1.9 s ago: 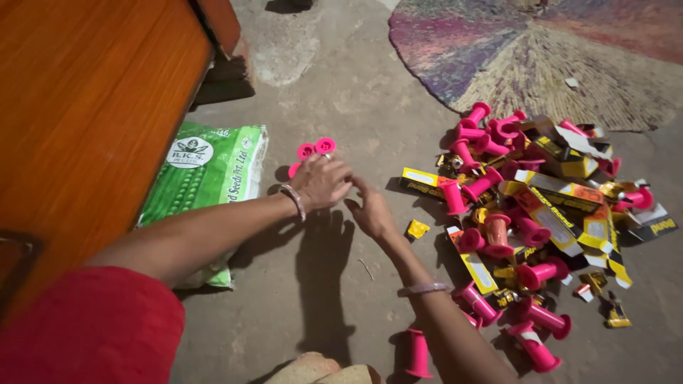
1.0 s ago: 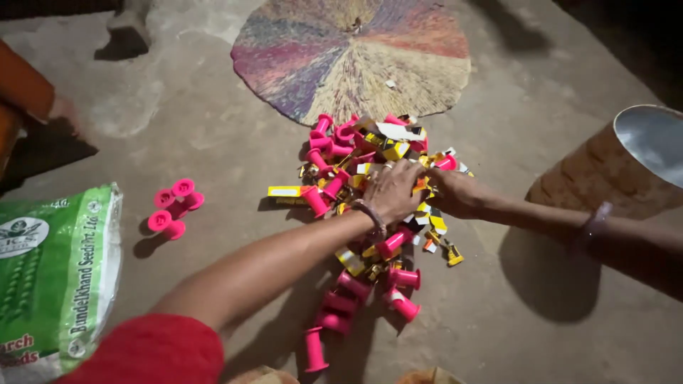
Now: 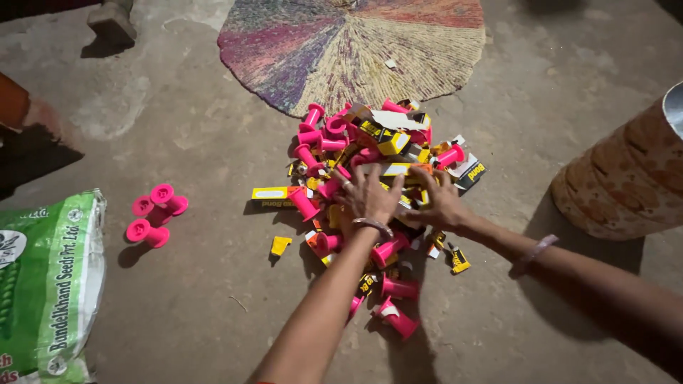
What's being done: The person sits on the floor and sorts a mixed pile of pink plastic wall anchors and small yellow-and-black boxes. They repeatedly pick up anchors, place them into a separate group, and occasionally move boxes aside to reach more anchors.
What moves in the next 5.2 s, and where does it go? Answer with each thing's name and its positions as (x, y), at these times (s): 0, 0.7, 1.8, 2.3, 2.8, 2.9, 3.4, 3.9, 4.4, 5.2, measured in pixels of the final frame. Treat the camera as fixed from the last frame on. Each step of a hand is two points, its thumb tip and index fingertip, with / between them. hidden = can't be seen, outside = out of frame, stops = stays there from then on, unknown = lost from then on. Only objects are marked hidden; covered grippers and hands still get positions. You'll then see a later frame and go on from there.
pile of pink spools and glue boxes: (376, 192) (383, 188) (382, 197) (409, 201) (416, 200) (415, 202) (411, 203) (425, 212) (420, 228) (433, 225)
pink plastic spool: (304, 204) (304, 204) (304, 204) (304, 204) (304, 204) (304, 204) (304, 204) (304, 204) (304, 204) (286, 215)
pink plastic spool: hidden hidden (354, 113) (409, 94) (409, 94) (406, 91) (406, 91) (414, 130) hidden hidden
pink plastic spool: (449, 158) (454, 150) (456, 153) (484, 130) (525, 144) stops
torn white carton: (397, 121) (401, 106) (400, 102) (438, 123) (416, 119) (416, 119) (428, 128) (442, 138) (458, 150) (459, 139)
left hand: (402, 179)/(378, 164) (434, 162)/(400, 142) (362, 125)/(350, 112) (424, 158)/(404, 134) (391, 115)/(387, 113) (389, 111)/(379, 96) (401, 125)/(400, 110) (438, 157)/(429, 160) (380, 188)/(376, 183) (297, 221)/(283, 221)
right hand: (405, 218)/(414, 166) (450, 195)/(446, 151) (362, 140)/(361, 119) (429, 163)/(417, 150) (418, 122)/(415, 106) (412, 102)/(416, 84) (399, 113)/(396, 99) (426, 147)/(416, 145) (401, 186)/(391, 184) (356, 240)/(353, 222)

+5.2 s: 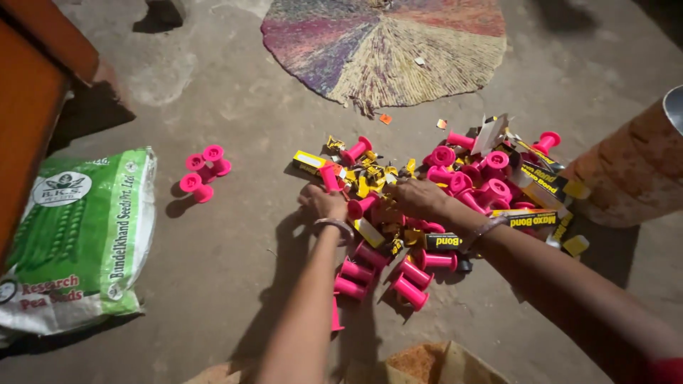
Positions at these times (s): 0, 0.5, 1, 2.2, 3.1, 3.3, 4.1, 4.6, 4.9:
pile of pink spools and glue boxes: (459, 197) (458, 200) (463, 204) (467, 182) (482, 194) (496, 189) (481, 199) stops
yellow and black glue box: (316, 165) (316, 165) (316, 165) hidden (418, 167) (427, 161) (430, 172) stops
pink plastic spool: (330, 179) (344, 198) (369, 204) (369, 204) (369, 204) (369, 204) hidden hidden hidden
pink plastic spool: (356, 150) (356, 150) (356, 150) (397, 163) hidden hidden hidden hidden hidden
black Maxo Bond box: (443, 242) (443, 242) (484, 244) (482, 257) stops
left hand: (332, 192)/(318, 191) (372, 191)/(366, 194) (435, 194)/(414, 182) (325, 153)/(316, 151) (394, 165)/(375, 157) (319, 182)/(293, 180) (366, 196)/(364, 200) (337, 270)/(324, 278) (366, 219)/(371, 221)
right hand: (387, 208)/(384, 194) (392, 217)/(393, 210) (439, 189)/(434, 180) (326, 157)/(323, 148) (424, 169)/(416, 146) (387, 205)/(375, 180) (383, 223)/(376, 196) (364, 298)/(335, 274) (396, 244)/(368, 225)

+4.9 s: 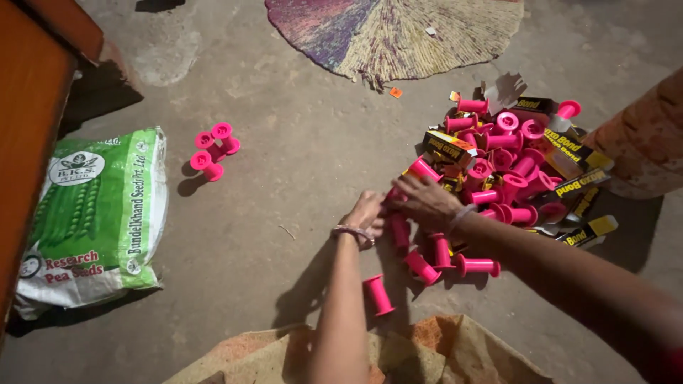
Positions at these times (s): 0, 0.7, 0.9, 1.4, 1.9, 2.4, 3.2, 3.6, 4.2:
yellow and black glue box: (449, 146) (449, 146) (446, 138) (431, 103) stops
pink plastic spool: hidden hidden hidden hidden (409, 198) (396, 180) (320, 153) (277, 143) (221, 117)
pink plastic spool: hidden (400, 201) (398, 186) (397, 163) stops
black Maxo Bond box: (505, 230) (505, 230) (505, 230) (511, 257) (500, 262) stops
left hand: (382, 196)/(387, 199) (388, 201)/(376, 198) (398, 191)/(384, 182) (403, 195)/(398, 178) (406, 206)/(401, 187) (404, 188)/(395, 175) (334, 157)/(313, 142) (285, 144)/(265, 139) (229, 122)/(209, 107)
right hand: (414, 221)/(385, 202) (420, 304)/(398, 289) (422, 256)/(402, 249) (427, 196)/(428, 187) (423, 199)/(407, 186) (407, 189)/(401, 177) (334, 163)/(326, 148) (291, 152)/(284, 140) (272, 149)/(261, 130)

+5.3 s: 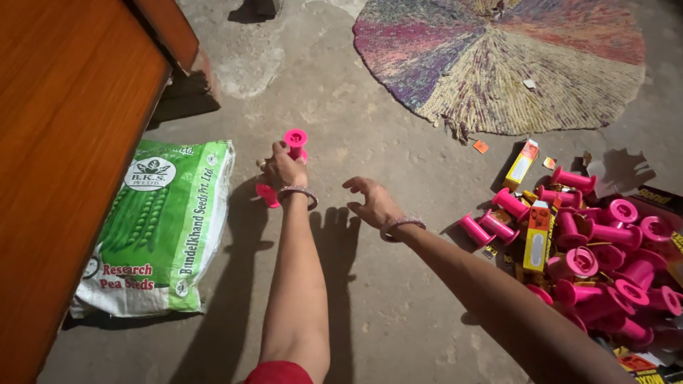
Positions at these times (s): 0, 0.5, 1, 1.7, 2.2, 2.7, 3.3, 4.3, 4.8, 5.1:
pink plastic spool: (296, 143) (281, 147) (290, 186) (287, 191) stops
pink plastic spool: (476, 230) (476, 230) (476, 230) (476, 230) (476, 230) (476, 230) (469, 221) (425, 216) (339, 209) (299, 209)
left hand: (300, 159)/(283, 146) (292, 159)/(278, 160) (301, 198)/(292, 196) (351, 200)/(360, 200) (458, 227)/(448, 218) (471, 217)/(483, 229) (474, 223)/(457, 199) (430, 221)/(417, 202) (346, 214)/(324, 197) (306, 213)/(287, 197)
right hand: (351, 206)/(347, 185) (347, 210)/(346, 188) (335, 207)/(331, 186) (352, 206)/(350, 195) (450, 227)/(447, 217) (488, 238)/(486, 230) (477, 252)/(479, 232) (444, 239)/(439, 222) (362, 229)/(354, 213) (322, 224)/(305, 214)

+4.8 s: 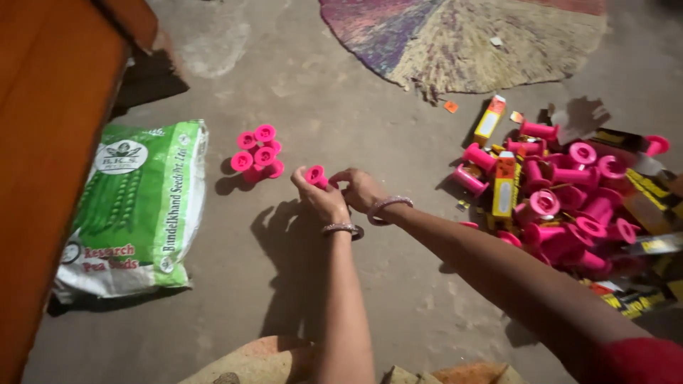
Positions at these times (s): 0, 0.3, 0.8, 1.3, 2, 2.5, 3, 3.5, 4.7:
pink plastic spool: (317, 177) (280, 180) (238, 188) (238, 188) (238, 183) (246, 181) (250, 190) stops
left hand: (326, 183)/(302, 168) (287, 185)/(266, 170) (249, 187)/(228, 178) (248, 188)/(229, 177) (283, 183)/(260, 162) (279, 183)/(263, 164) (299, 199)/(279, 184) (312, 192)/(296, 175) (471, 207)/(470, 199)
right hand: (341, 195)/(333, 181) (303, 194)/(286, 186) (262, 200)/(241, 186) (262, 202)/(245, 188) (339, 198)/(323, 183) (331, 201)/(318, 181) (323, 200)/(307, 181) (345, 192)/(330, 175) (470, 216)/(467, 205)

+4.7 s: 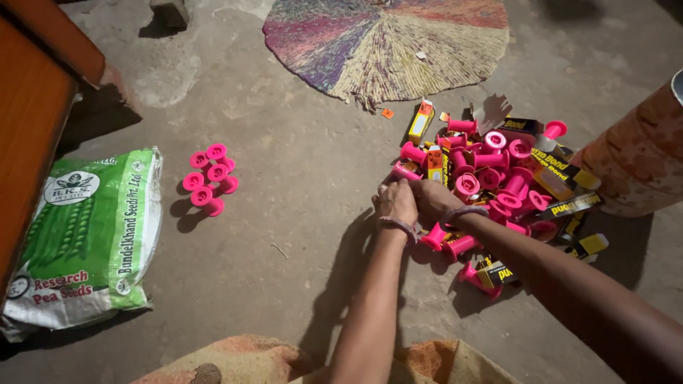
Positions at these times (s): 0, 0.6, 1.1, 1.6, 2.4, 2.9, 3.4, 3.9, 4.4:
left hand: (406, 193)/(405, 187) (396, 199)/(394, 194) (397, 199)/(397, 196) (394, 200)/(394, 198) (392, 198)/(393, 200) (391, 203)/(393, 201) stops
right hand: (406, 201)/(403, 192) (396, 206)/(391, 196) (401, 206)/(397, 199) (398, 208)/(393, 199) (399, 209)/(395, 202) (398, 209)/(393, 204) (400, 210)/(395, 205) (396, 216)/(395, 206) (398, 218)/(397, 209)

